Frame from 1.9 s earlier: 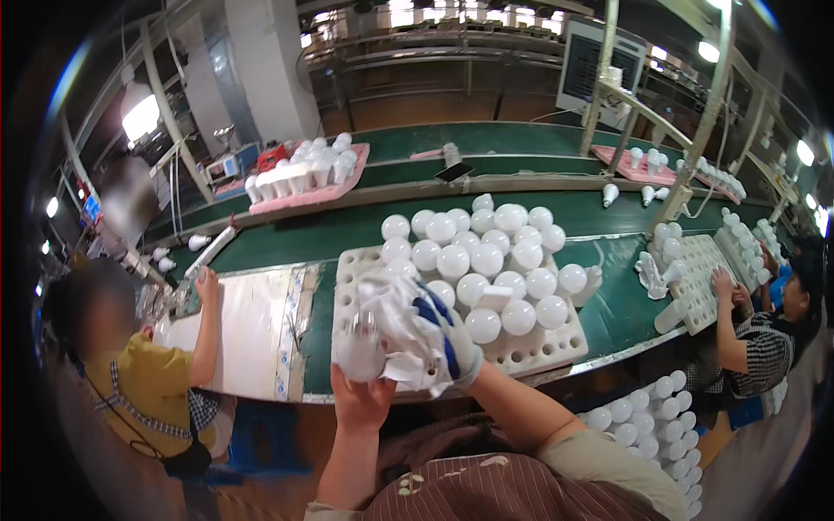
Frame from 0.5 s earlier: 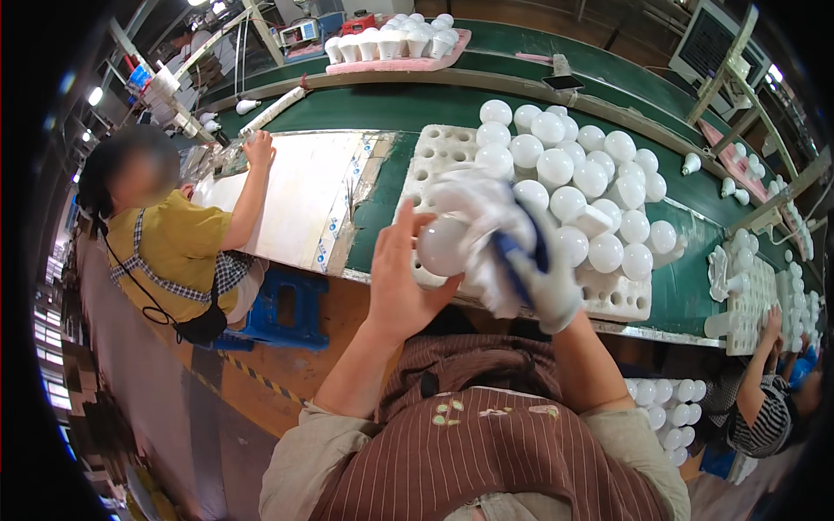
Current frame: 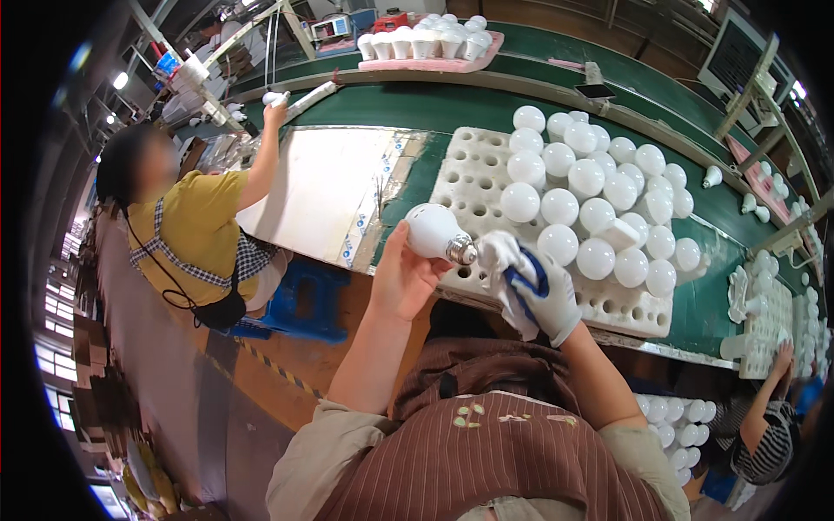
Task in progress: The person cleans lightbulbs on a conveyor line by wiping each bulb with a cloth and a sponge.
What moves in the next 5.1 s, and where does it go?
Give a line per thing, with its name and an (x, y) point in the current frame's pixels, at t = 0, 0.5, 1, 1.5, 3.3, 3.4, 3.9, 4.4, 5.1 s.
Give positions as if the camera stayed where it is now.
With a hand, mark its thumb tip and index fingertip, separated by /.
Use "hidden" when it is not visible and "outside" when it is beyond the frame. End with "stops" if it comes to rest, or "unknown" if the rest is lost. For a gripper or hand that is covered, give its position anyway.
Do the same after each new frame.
white cloth: (506, 276) (493, 271) (486, 277) (487, 276) (482, 236) stops
white sponge: (620, 234) (620, 234) (620, 234) (620, 234) (559, 299) (557, 301) (562, 293) (566, 286) (616, 304)
white lightbulb: (437, 233) (463, 197) (513, 96) (505, 114) stops
white lightbulb: (528, 121) (528, 121) (528, 121) (533, 109) (535, 291) (534, 293) (536, 294) (544, 293) (531, 301)
left hand: (399, 224)/(430, 213) (421, 197)/(455, 201) (470, 113)/(469, 121) (530, 127)/(510, 103) (518, 315)/(526, 271) (518, 316)/(526, 273) (523, 318)/(520, 264) (526, 318)/(521, 264) (498, 334)/(492, 258)
right hand: (512, 278)/(517, 244) (501, 285)/(508, 252) (494, 292)/(499, 258) (493, 293)/(499, 260) (543, 322)/(556, 297) (541, 323)/(556, 299) (541, 323)/(548, 293) (566, 318)/(572, 290) (611, 334)/(621, 305)

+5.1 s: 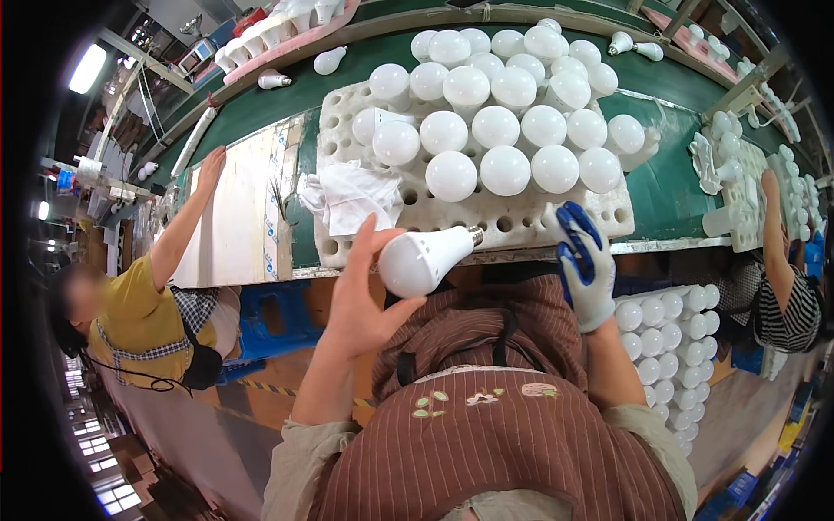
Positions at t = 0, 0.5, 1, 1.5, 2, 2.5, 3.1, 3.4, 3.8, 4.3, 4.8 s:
white sponge: (553, 219) hidden hidden hidden (516, 220) (539, 218) (516, 227) (540, 221) (538, 219) (545, 213) hidden
white lightbulb: (424, 258) (181, 336) (356, 232) (484, 229) (493, 230) (502, 235) (493, 236) (503, 239) (506, 244) (489, 231) (396, 217)
left hand: (422, 298)/(379, 220) (183, 366)/(145, 300) (350, 280)/(313, 211) (485, 256)/(485, 209) (488, 260)/(486, 203) (497, 264)/(489, 198) (488, 267)/(491, 205) (490, 265)/(486, 203) (486, 269)/(492, 216) (490, 272)/(465, 214) (362, 230)/(418, 215)
right hand: (563, 252)/(563, 217) (608, 248)/(608, 216) (605, 257)/(606, 223) (508, 264)/(505, 226) (529, 256)/(529, 221) (546, 247)/(549, 213) (532, 257)/(533, 220) (544, 252)/(546, 218) (547, 247)/(542, 215) (560, 228)/(548, 190) (529, 150)/(528, 134)

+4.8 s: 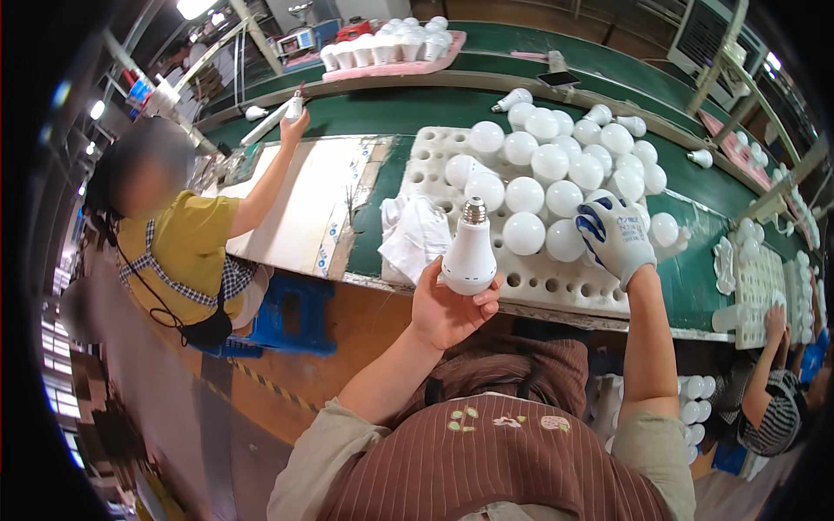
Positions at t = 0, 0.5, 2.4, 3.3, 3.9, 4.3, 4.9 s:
white cloth: (414, 234) (414, 234) (468, 242) (476, 280) (463, 271) (456, 292) (453, 299)
white lightbulb: (470, 253) (345, 264) (417, 240) (425, 240) (441, 245) (397, 168) (356, 113)
left hand: (438, 256)/(489, 256) (350, 264)/(395, 251) (432, 253)/(417, 217) (458, 267)/(417, 211) (453, 309)/(451, 265) (403, 202)/(380, 168) (465, 180)/(455, 159)
right hand: (584, 226)/(586, 213) (568, 218)/(584, 170) (476, 222)/(480, 180) (475, 234)/(453, 217) (470, 268)/(467, 236) (471, 300)/(472, 268) (471, 305)/(470, 271)

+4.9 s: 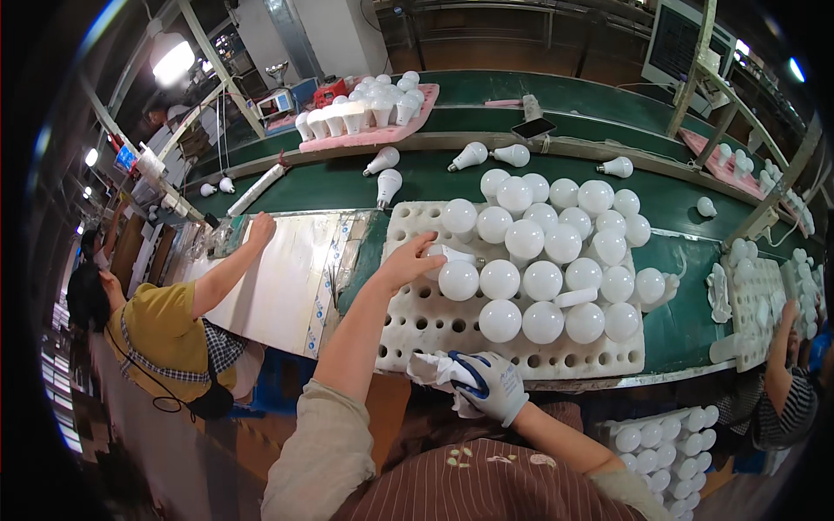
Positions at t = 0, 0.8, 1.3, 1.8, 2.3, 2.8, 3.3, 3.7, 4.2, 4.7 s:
white cloth: (440, 375) (406, 317) (432, 305) (444, 296) (447, 273) (413, 328) stops
white sponge: (576, 297) (576, 297) (576, 297) (576, 297) (576, 297) hidden hidden hidden (526, 366) (548, 361)
white lightbulb: (443, 257) (411, 302) (378, 351) (405, 370) (370, 369) (418, 371) (499, 372) (493, 378) (504, 377) (514, 380)
left hand: (442, 258)/(432, 233) (374, 309)/(389, 300) (392, 335)/(393, 307) (378, 328)/(426, 316) (350, 350)/(404, 335) (396, 354)/(430, 339) (494, 382)/(490, 342) (489, 391)/(478, 335) (493, 393)/(485, 340) (497, 393)/(494, 340)
right hand: (455, 386)/(452, 354) (419, 347)/(410, 300) (414, 329)/(436, 277) (458, 317)/(455, 280) (452, 276)/(451, 250) (574, 299)/(578, 270) (577, 332)/(579, 299) (514, 403)/(513, 375) (528, 389)/(531, 361) (545, 384)/(550, 355)

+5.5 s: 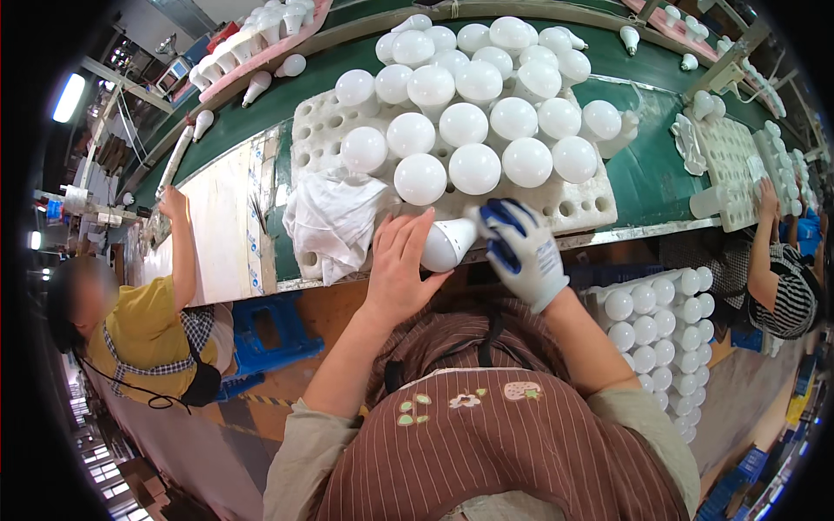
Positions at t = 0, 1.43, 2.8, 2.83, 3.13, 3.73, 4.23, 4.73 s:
white cloth: (332, 220) (332, 220) (327, 260) (324, 264) (353, 202) (384, 180) (394, 235) (391, 227)
white sponge: (478, 221) hidden (504, 127) stops
white lightbulb: (448, 242) (298, 245) hidden hidden (321, 260) (320, 231) (314, 224) (302, 112)
left hand: (447, 268)/(427, 206) (288, 250)/(325, 232) (290, 264)/(327, 216) (301, 260)/(340, 217) (290, 239)/(345, 225) (299, 261)/(341, 209) (352, 243)/(300, 206) (318, 130)/(281, 124)
right hand: (494, 250)/(486, 216) (435, 200)/(423, 143) (344, 237)/(322, 199) (328, 252)/(305, 213) (362, 219)/(351, 188) (392, 206)/(380, 167) (392, 236)/(388, 217) (412, 254)/(407, 207)

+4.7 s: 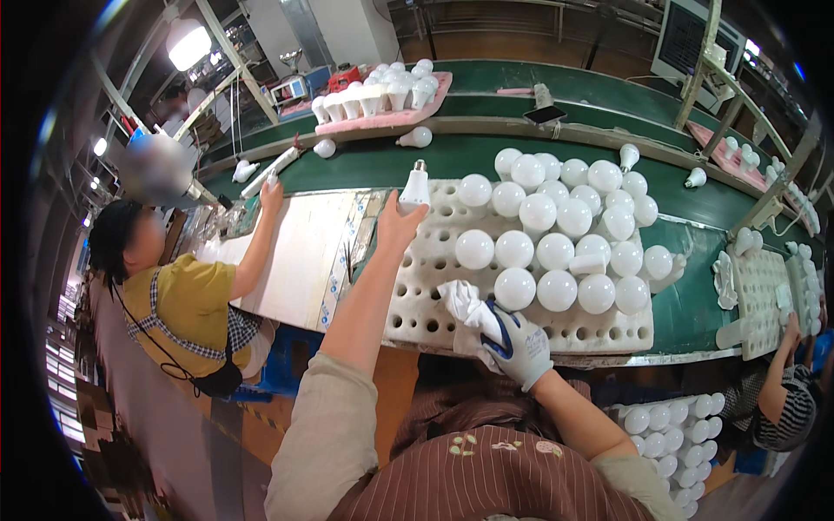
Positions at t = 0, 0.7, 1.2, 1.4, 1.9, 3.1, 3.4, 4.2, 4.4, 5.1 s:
white cloth: (469, 317) (471, 321) (394, 282) (413, 254) (431, 277) stops
white sponge: (588, 263) (588, 263) (588, 263) (588, 263) (590, 264) (597, 319) (614, 365) (598, 369) (592, 359) (604, 305)
white lightbulb: (416, 189) (398, 146) (398, 146) (398, 146) (398, 146) (398, 146) (398, 146) (398, 146) (398, 146) hidden
white lightbulb: (474, 191) (460, 198) (404, 273) (377, 310) (450, 307) (473, 318) stops
plastic squeeze bottle: (671, 271) (671, 271) (671, 271) (671, 271) (671, 271) (671, 271) (671, 271) (671, 271) (667, 274) (645, 381)
left hand: (426, 211)/(392, 191) (474, 217)/(449, 181) (425, 326)/(401, 280) (388, 334)/(349, 279) (445, 323)/(427, 288) (590, 333)/(588, 327) (603, 379)/(599, 375) (589, 382)/(586, 376) (583, 373)/(579, 360) (596, 321)/(589, 319)
right hand: (483, 344)/(491, 305) (488, 343)/(494, 305) (411, 297)/(413, 249) (426, 275)/(433, 227) (599, 274)/(606, 239) (675, 322)/(677, 292) (627, 361)/(626, 346) (666, 312)/(689, 296) (651, 279)/(683, 267) (628, 393)/(642, 359)

